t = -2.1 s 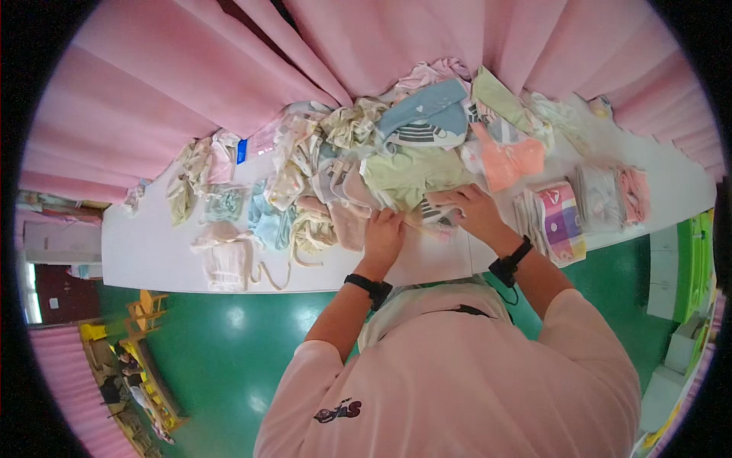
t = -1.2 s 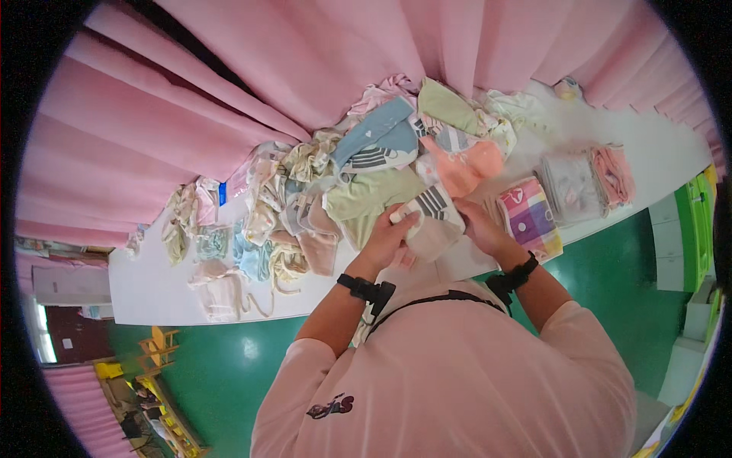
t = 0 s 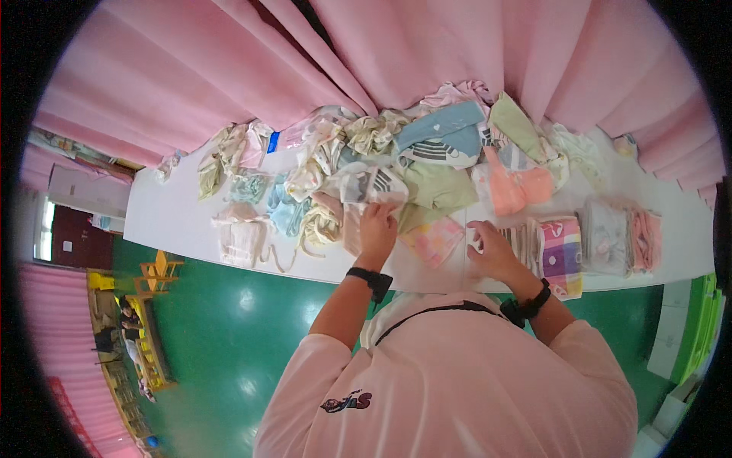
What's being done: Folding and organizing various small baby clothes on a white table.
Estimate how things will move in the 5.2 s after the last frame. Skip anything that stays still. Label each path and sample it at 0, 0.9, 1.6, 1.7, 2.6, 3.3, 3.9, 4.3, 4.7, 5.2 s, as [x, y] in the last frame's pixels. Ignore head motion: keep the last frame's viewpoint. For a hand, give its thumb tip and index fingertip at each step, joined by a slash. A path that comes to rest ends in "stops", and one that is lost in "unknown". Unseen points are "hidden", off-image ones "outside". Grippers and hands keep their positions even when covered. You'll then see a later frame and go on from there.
pink bear garment with striped patch and lettering: [368, 204] [402, 254] [403, 252] [402, 252] [395, 253] [394, 253] [406, 253] [407, 252] [393, 236] [389, 220]
left hand: [390, 218]/[393, 208] [390, 255]/[402, 231] [364, 256]/[354, 253] [369, 268]/[361, 271] [358, 279]/[351, 275] [363, 268]/[359, 267] [377, 268]/[381, 253] [375, 263]/[375, 250] [352, 236]/[348, 220] [310, 223]/[314, 204]
right hand: [470, 250]/[471, 226] [440, 258]/[435, 247] [436, 229]/[443, 221] [436, 228]/[443, 224] [437, 233]/[441, 226] [424, 240]/[425, 220] [438, 246]/[432, 228] [442, 244]/[436, 231] [439, 210]/[443, 184] [466, 182]/[460, 170]

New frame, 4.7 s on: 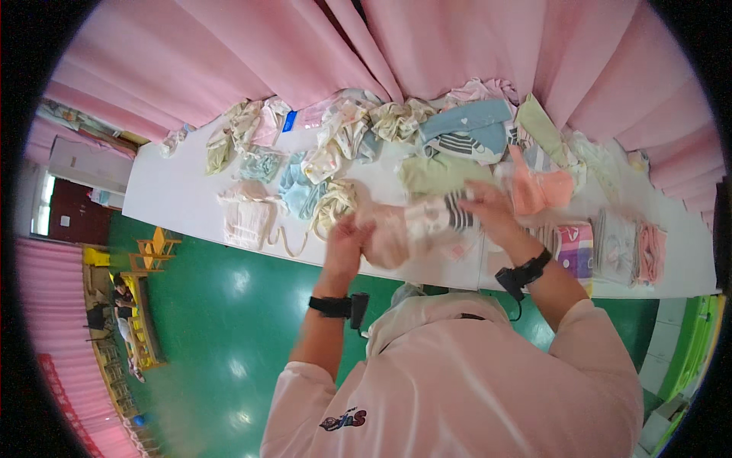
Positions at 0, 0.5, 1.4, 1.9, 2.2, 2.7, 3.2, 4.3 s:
pink bear garment with striped patch and lettering: [414, 227] [428, 207] [458, 207] [459, 241] [462, 237] [462, 233] [474, 232] [444, 239]
left hand: [372, 224]/[367, 207] [340, 205]/[347, 186] [386, 182]/[402, 174] [428, 235]/[431, 227] [427, 235]/[430, 227] [440, 256]/[453, 236] [455, 250]/[467, 232] [430, 243]/[412, 235]
right hand: [460, 205]/[465, 180] [500, 178]/[496, 165] [512, 180]/[503, 175] [493, 232]/[486, 220] [496, 229]/[491, 221] [489, 220]/[495, 214] [501, 223]/[506, 217] [459, 235]/[467, 226]

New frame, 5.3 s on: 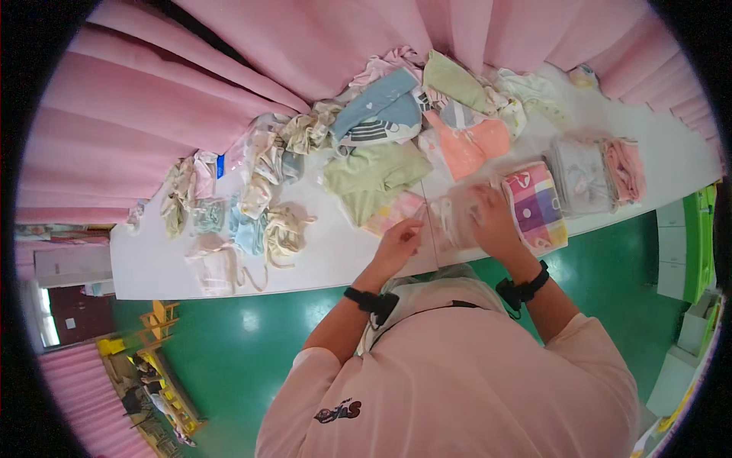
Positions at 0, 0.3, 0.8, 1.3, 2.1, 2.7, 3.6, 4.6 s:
pink and yellow checkered cloth: [397, 214] [400, 222] [388, 246] [421, 246] [398, 238] [394, 244] stops
light green baby garment: [374, 176] [374, 176] [374, 176] [374, 176] [374, 176] [373, 176] [342, 193] [305, 202]
left hand: [420, 239]/[423, 226] [415, 260]/[405, 220] [386, 276]/[396, 262] [402, 276]/[419, 264] [295, 268]/[291, 258] [262, 256]/[252, 240] [334, 231]/[336, 203] [282, 178]/[275, 161]
right hand: [478, 212]/[480, 185] [449, 232]/[442, 206] [450, 230]/[442, 204] [419, 224]/[414, 239] [418, 223]/[414, 220] [384, 209]/[382, 184] [382, 205]/[375, 190] [326, 158]/[328, 141]

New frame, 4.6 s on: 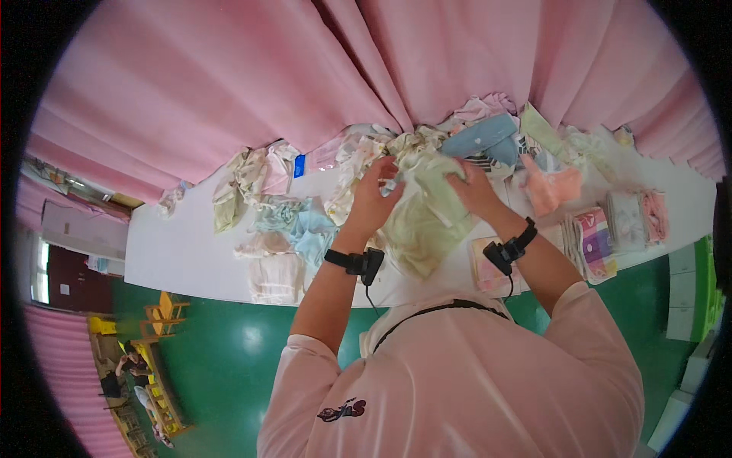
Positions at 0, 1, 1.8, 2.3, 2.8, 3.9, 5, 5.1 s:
light green baby garment: [427, 214] [426, 233] [418, 236] [426, 234] [436, 232] [417, 223] [433, 243] [438, 243]
left hand: [406, 186]/[401, 168] [407, 292]/[415, 266] [401, 294]/[408, 267] [395, 284]/[404, 263] [392, 265]/[390, 245] [369, 229]/[405, 222] [391, 234]/[381, 234] [399, 232]/[393, 235]
right hand: [446, 177]/[446, 163] [439, 203]/[428, 182] [428, 227]/[430, 210] [449, 214]/[453, 206] [461, 217]/[456, 209] [453, 208]/[435, 185] [463, 231]/[464, 220] [469, 231]/[471, 218]

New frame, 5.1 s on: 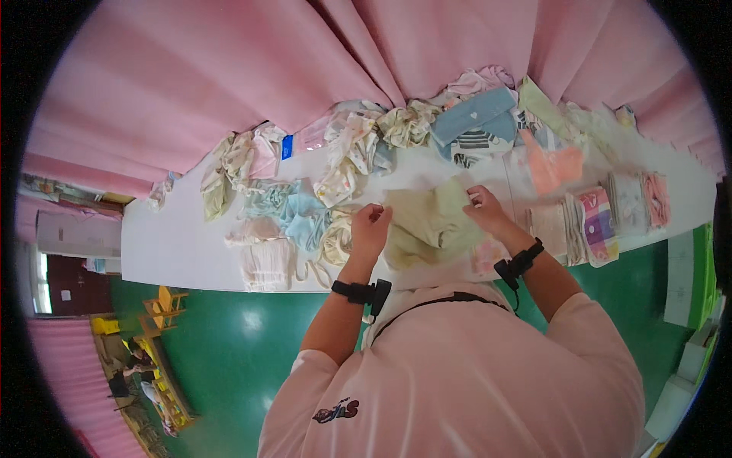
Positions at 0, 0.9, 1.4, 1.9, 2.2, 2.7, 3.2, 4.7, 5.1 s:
light green baby garment: [431, 223] [421, 218] [407, 204] stops
pale yellow-green baby garment: [216, 194] [216, 194] [216, 194] [213, 189] [205, 185] [182, 218] [354, 246] [385, 223] [404, 244]
left hand: [390, 212]/[384, 215] [407, 265]/[402, 236] [277, 253]/[272, 238] [231, 205]/[215, 195] [213, 201]/[204, 195] [182, 214]/[171, 209] [343, 230]/[335, 203] [350, 206]/[389, 204] [355, 215]/[396, 220]
right hand: [464, 209]/[466, 195] [459, 206]/[456, 191] [475, 194]/[475, 177] [478, 250]/[474, 234] [472, 254]/[467, 243] [373, 235]/[366, 224] [380, 239]/[378, 216] [405, 191]/[403, 163] [439, 226]/[434, 208]

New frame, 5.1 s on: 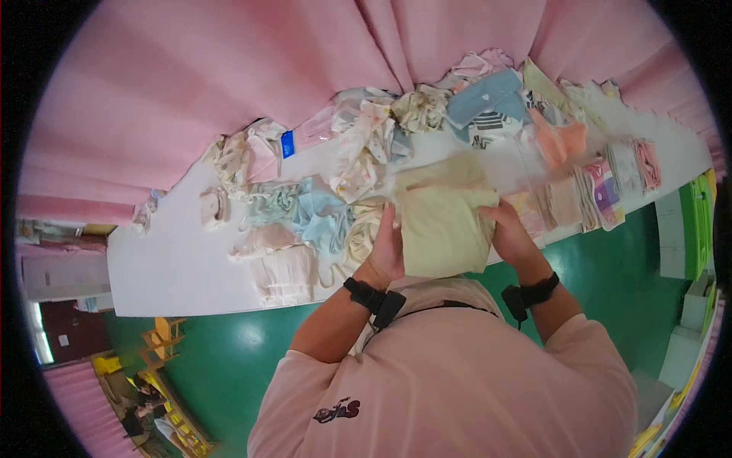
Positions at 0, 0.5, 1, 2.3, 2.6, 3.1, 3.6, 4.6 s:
pale yellow-green baby garment: [445, 230] [452, 196] [434, 198] [455, 180] stops
small pale pink garment with white trim: [264, 152] [264, 152] [264, 152] [264, 152] [262, 151] [253, 141] [346, 207] [366, 210]
left hand: [394, 206]/[435, 207] [439, 200]/[431, 183] [413, 251]/[414, 224] [285, 257]/[273, 242] [283, 176]/[274, 166] [243, 146]/[240, 139] [330, 215]/[333, 198] [344, 219]/[341, 195]
right hand: [482, 209]/[470, 191] [481, 180]/[479, 160] [451, 195]/[448, 169] [448, 193]/[441, 168] [463, 229]/[456, 213] [486, 240]/[479, 233] [370, 206]/[367, 168] [406, 190]/[412, 182]

